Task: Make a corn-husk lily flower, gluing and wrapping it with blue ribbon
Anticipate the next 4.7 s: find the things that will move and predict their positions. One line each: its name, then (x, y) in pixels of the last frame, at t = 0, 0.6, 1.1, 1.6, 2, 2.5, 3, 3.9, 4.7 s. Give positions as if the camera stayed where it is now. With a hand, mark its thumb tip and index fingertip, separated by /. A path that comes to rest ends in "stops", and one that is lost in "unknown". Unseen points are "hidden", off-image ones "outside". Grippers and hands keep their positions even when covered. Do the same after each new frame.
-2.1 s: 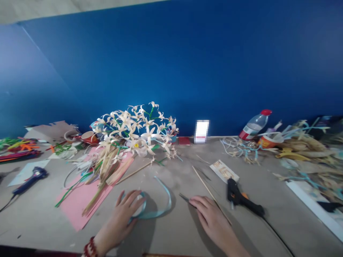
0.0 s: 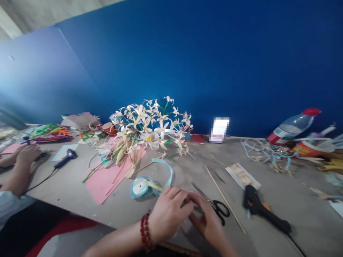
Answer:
light blue ribbon spool: (140, 188) (171, 202) (165, 209) (165, 209) (165, 209) (165, 209) (165, 209) (150, 197) (139, 192)
long green corn husk: (166, 191) (214, 192) (208, 206) (207, 211) (207, 208) (205, 214) (204, 212) (237, 203) (212, 191)
pale beige corn husk: (134, 161) (134, 161) (134, 161) (138, 159) (141, 163) (193, 173) (200, 164) (207, 157) (207, 157)
left hand: (189, 209)/(197, 210) (147, 173)/(150, 168) (117, 169)/(116, 169) (133, 173)/(132, 175) (130, 173)/(130, 177) (180, 168)/(178, 171) (190, 175)/(193, 167) (154, 205)/(164, 191) (204, 201)/(199, 205)
right hand: (190, 209)/(186, 196) (211, 191)/(205, 190) (196, 203)/(192, 200) (195, 207)/(190, 203) (197, 204)/(192, 200) (192, 210)/(187, 207) (191, 210)/(186, 207) (240, 200)/(236, 201) (205, 194)/(205, 198)

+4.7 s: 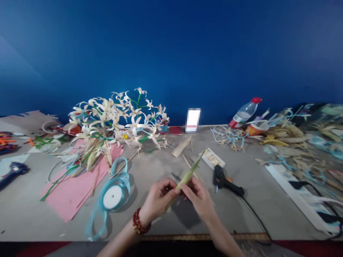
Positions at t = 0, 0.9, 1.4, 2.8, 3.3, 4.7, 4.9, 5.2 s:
long green corn husk: (186, 178) (178, 181) (175, 183) (174, 186) (176, 185) (177, 185) (166, 183) (153, 181)
thin corn husk strip: hidden hidden hidden hidden hidden hidden (183, 197) (198, 198)
left hand: (180, 188)/(176, 193) (174, 189)/(172, 191) (175, 187)/(172, 190) (173, 194)/(174, 195) (174, 194)/(174, 195) (175, 193)/(175, 194) (165, 186)/(167, 187) (152, 186)/(151, 190)
right hand: (180, 183)/(181, 186) (181, 185)/(183, 197) (178, 188)/(179, 197) (180, 192)/(182, 200) (179, 192)/(180, 199) (180, 193)/(183, 199) (187, 195)/(191, 202) unknown

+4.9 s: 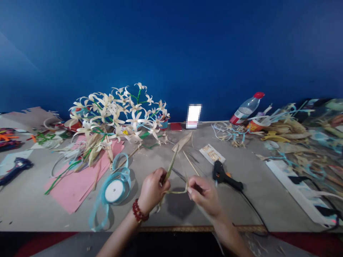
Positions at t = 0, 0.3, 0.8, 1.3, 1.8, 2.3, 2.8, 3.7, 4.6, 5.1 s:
long green corn husk: (167, 177) (154, 176) (90, 159) (97, 164) stops
thin corn husk strip: (183, 191) (197, 191) (228, 192) (191, 187) (186, 182) (176, 190) (176, 187) (175, 195) (178, 235) (176, 230)
left hand: (166, 181)/(167, 181) (153, 180)/(152, 184) (99, 161)/(97, 168) (160, 180)/(164, 180) (178, 183)/(175, 191) (172, 189)/(171, 194) (169, 191)/(172, 195) (162, 191)/(163, 194) (156, 226)/(163, 230) (150, 215)/(156, 221)

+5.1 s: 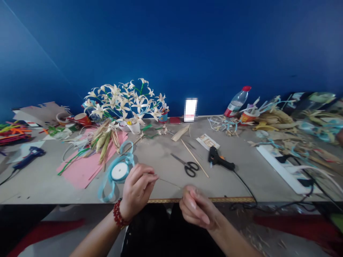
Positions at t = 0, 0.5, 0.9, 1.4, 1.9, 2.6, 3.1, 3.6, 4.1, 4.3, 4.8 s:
thin corn husk strip: (174, 185) (173, 180) (168, 182) (169, 181) (171, 180) (171, 169) (175, 167) stops
left hand: (152, 178)/(157, 179) (156, 176)/(157, 174) (159, 177)/(164, 176) (166, 182)/(167, 180) (168, 180)/(167, 181) (166, 165)/(167, 169) (171, 167)/(172, 168) (171, 165)/(173, 168) (170, 166)/(174, 165) (170, 165)/(173, 167) (173, 164)/(172, 168)
right hand: (191, 190)/(193, 207) (174, 180)/(172, 186) (169, 184)/(170, 194) (168, 185)/(169, 194) (174, 179)/(172, 187) (175, 170)/(172, 172) (181, 167)/(178, 166) (177, 168)/(175, 170) (175, 169)/(173, 172) (176, 168)/(175, 171) (177, 167)/(175, 167)

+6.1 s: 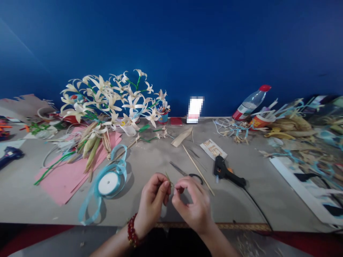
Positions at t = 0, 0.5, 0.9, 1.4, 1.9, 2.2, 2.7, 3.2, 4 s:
thin corn husk strip: (171, 182) (173, 186) (173, 185) (174, 185) (174, 185) (180, 185) (179, 187) (176, 187) (176, 184)
left hand: (168, 180)/(168, 187) (170, 182)/(169, 189) (169, 182)/(169, 187) (168, 180)/(167, 185) (168, 182)/(170, 179) (167, 183)/(172, 178) (177, 189)/(180, 187) (169, 188)/(170, 192) (166, 186)/(171, 187)
right hand: (179, 190)/(176, 192) (178, 194)/(176, 196) (178, 191)/(176, 192) (179, 189)/(177, 184) (182, 188)/(179, 191) (188, 185)/(183, 187) (183, 187)/(180, 191) (185, 188)/(182, 191) (187, 187)/(183, 189)

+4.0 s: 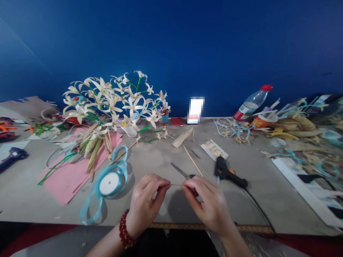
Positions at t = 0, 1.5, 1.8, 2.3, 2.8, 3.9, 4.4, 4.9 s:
left hand: (165, 186)/(170, 188) (170, 187)/(169, 190) (168, 187)/(167, 192) (166, 184)/(167, 184) (172, 189)/(170, 196) (170, 187)/(170, 190) (171, 186)/(170, 189) (173, 188)/(173, 190)
right hand: (187, 188)/(183, 190) (178, 193)/(173, 193) (176, 192)/(171, 189) (178, 189)/(173, 190) (179, 190)/(175, 192) (176, 197)/(177, 203) (180, 195)/(169, 190) (181, 191)/(175, 190)

